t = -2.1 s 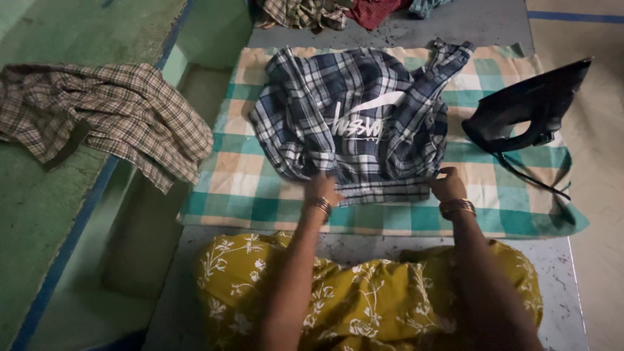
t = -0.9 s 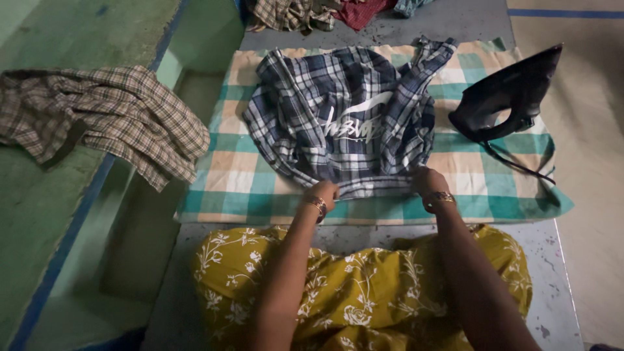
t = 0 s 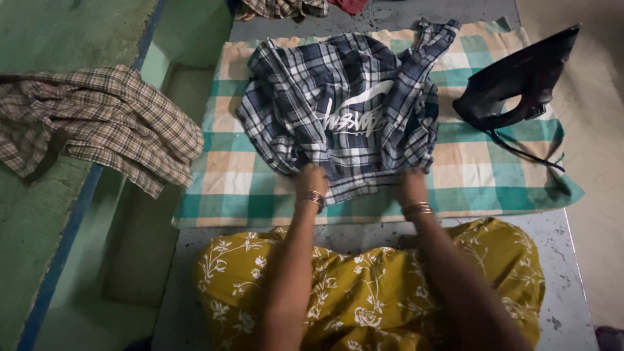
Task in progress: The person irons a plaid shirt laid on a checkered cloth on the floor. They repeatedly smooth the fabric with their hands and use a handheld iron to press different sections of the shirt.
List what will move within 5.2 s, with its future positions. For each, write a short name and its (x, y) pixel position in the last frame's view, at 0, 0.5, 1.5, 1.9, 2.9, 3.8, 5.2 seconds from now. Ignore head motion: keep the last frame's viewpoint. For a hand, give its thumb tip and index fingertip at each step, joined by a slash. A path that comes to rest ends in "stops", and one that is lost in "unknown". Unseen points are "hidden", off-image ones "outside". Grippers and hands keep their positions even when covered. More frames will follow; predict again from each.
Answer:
navy and white plaid shirt: (339, 111) (341, 115) (344, 128) (343, 116) (346, 112) (342, 115) (344, 117)
left hand: (324, 181)/(323, 177) (340, 202)/(346, 196) (368, 227)/(362, 200) (353, 215)/(351, 195) (358, 191)/(361, 190) (336, 198)/(338, 191) (356, 198)/(348, 189)
right hand: (391, 185)/(394, 181) (406, 183)/(410, 187) (406, 192)/(415, 182) (406, 186)/(410, 181) (427, 170)/(433, 169) (393, 190)/(392, 183) (481, 138)/(488, 135)

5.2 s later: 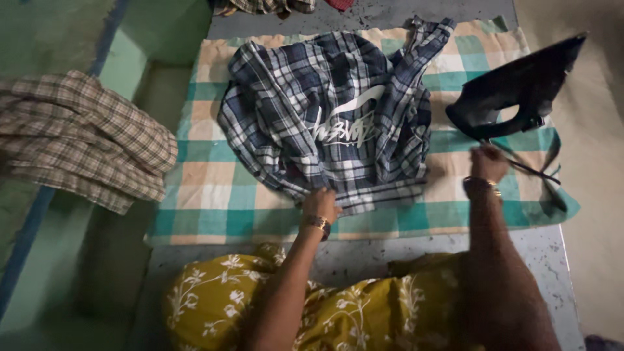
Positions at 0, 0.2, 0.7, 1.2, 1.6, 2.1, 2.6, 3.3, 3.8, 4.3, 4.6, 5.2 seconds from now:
navy and white plaid shirt: (328, 121) (326, 112) (322, 117) (322, 118) (328, 119) (324, 109) (321, 114) (328, 112) (321, 115) (325, 112) stops
black clothes iron: (513, 92) (513, 92) (501, 95) (469, 120) (402, 210) (390, 201) (340, 207) (423, 194) (353, 207) (356, 204) (426, 192) (389, 191)
left hand: (340, 209)/(332, 199) (339, 205)/(329, 196) (335, 211)/(323, 203) (320, 197)/(321, 192) (307, 187)/(301, 191) (297, 159)/(293, 165) (291, 157)/(287, 161) (302, 157)/(298, 162) (301, 157)/(297, 161) (295, 163)/(292, 169) (301, 162)/(296, 165) (310, 156)/(306, 160)
right hand: (475, 145)/(483, 142) (489, 131)/(511, 128) (503, 123)/(510, 122) (496, 136)/(501, 134) (411, 191)/(417, 181) (412, 191)/(416, 183) (363, 198)/(370, 186) (450, 186)/(457, 181) (377, 198)/(388, 190) (376, 208)/(396, 190) (447, 190)/(460, 181) (404, 189)/(425, 184)

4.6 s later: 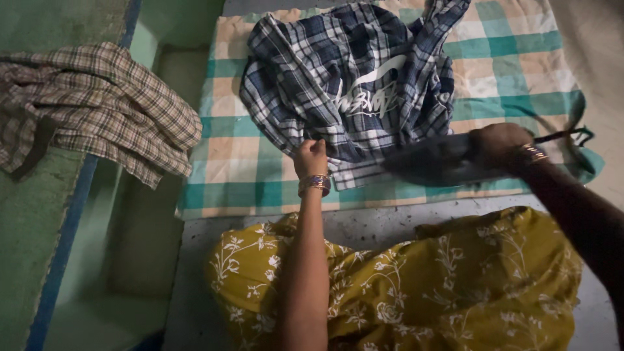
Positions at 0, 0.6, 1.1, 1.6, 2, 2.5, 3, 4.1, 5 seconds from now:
black clothes iron: (450, 159) (415, 159) (383, 163) (474, 150) (515, 128) (541, 29) (537, 33) (547, 71) (547, 71)
left hand: (323, 139)/(318, 143) (331, 133)/(327, 138) (320, 139)/(316, 144) (325, 139)/(321, 144) (354, 148)/(347, 148) (398, 181)/(391, 148) (399, 176)/(390, 148) (382, 185)/(380, 160) (364, 184)/(346, 159)
right hand: (468, 161)/(480, 151) (425, 161)/(445, 156) (394, 163)/(406, 156) (487, 154)/(499, 147) (535, 137)/(547, 126) (551, 67)/(554, 68) (526, 76)/(532, 77) (397, 158)/(413, 139) (401, 165)/(423, 145)

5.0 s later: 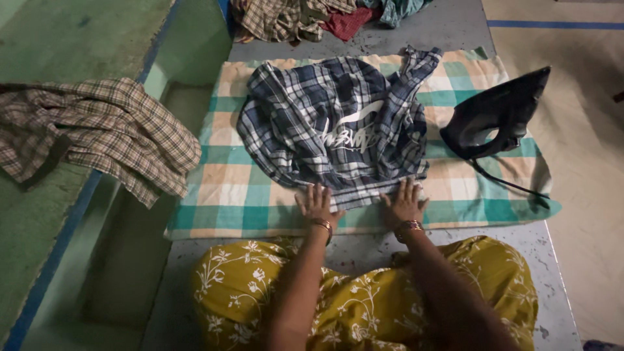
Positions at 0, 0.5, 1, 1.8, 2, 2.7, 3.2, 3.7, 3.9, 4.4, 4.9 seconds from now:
navy and white plaid shirt: (334, 129) (334, 129) (338, 130) (320, 130) (318, 126) (330, 140) (331, 143) (350, 148) (338, 147) (339, 154) (369, 178)
left hand: (345, 210)/(330, 187) (360, 221)/(356, 186) (362, 221)/(358, 187) (355, 208)/(356, 188) (361, 196)/(359, 184) (403, 219)/(395, 205) (335, 196)/(326, 192) (301, 173)/(297, 162) (294, 172)/(289, 165) (317, 158)/(303, 140) (354, 164)/(354, 148)
right hand: (379, 195)/(399, 177) (367, 200)/(385, 180) (409, 181)/(418, 178) (367, 195)/(361, 200) (376, 183)/(364, 193) (442, 161)/(414, 159) (416, 160)/(400, 159) (448, 171)/(434, 143) (422, 159)/(415, 152) (380, 193)/(385, 190) (420, 184)/(410, 178)

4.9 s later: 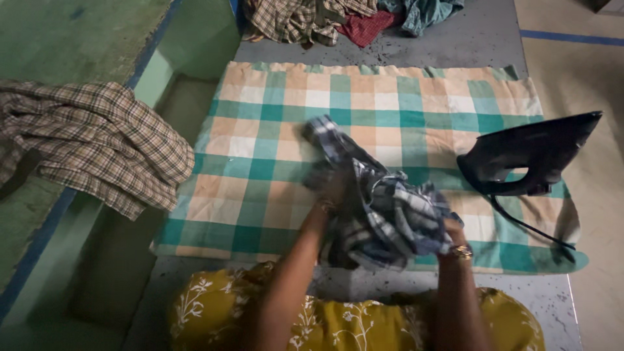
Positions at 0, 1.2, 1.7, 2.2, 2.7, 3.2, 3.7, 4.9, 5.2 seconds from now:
navy and white plaid shirt: (375, 203) (375, 126) (369, 142) (367, 134) (371, 113) (369, 143) (369, 151) (360, 146) (360, 146)
left hand: (360, 188)/(362, 169) (284, 161)/(295, 157) (301, 206)/(308, 194) (308, 195)/(312, 186) (274, 167)/(279, 156) (286, 194)/(288, 193) (332, 205)/(336, 199) (324, 196)/(320, 191) (324, 191)/(325, 188)
right hand: (433, 219)/(422, 209) (446, 193)/(443, 190) (439, 212)/(436, 208) (456, 168)/(454, 168) (463, 155)/(487, 151) (458, 222)/(464, 216) (398, 200)/(400, 186) (343, 200)/(348, 178) (375, 184)/(386, 166)

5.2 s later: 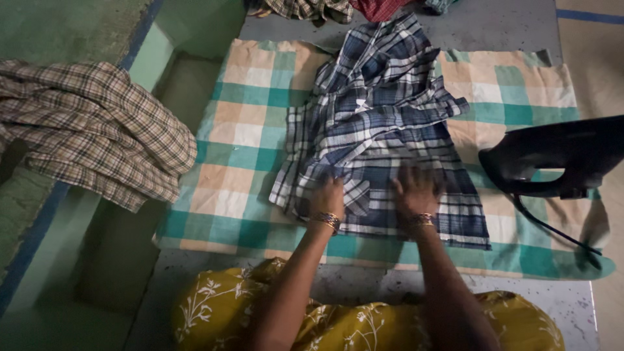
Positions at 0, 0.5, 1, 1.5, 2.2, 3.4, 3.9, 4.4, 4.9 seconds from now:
navy and white plaid shirt: (377, 141) (377, 141) (377, 141) (377, 141) (377, 145) (389, 162) stops
left hand: (339, 187)/(339, 184) (344, 198)/(336, 173) (318, 200)/(316, 191) (310, 210)/(312, 202) (306, 200)/(308, 201) (324, 200)/(316, 197) (364, 223)/(353, 218) (362, 232)/(353, 226) (373, 229)/(368, 220)
right hand: (393, 181)/(406, 162) (356, 205)/(361, 182) (393, 219)/(416, 198) (376, 233)/(398, 209) (462, 226)/(484, 222) (414, 210)/(433, 197) (400, 207)/(425, 193) stops

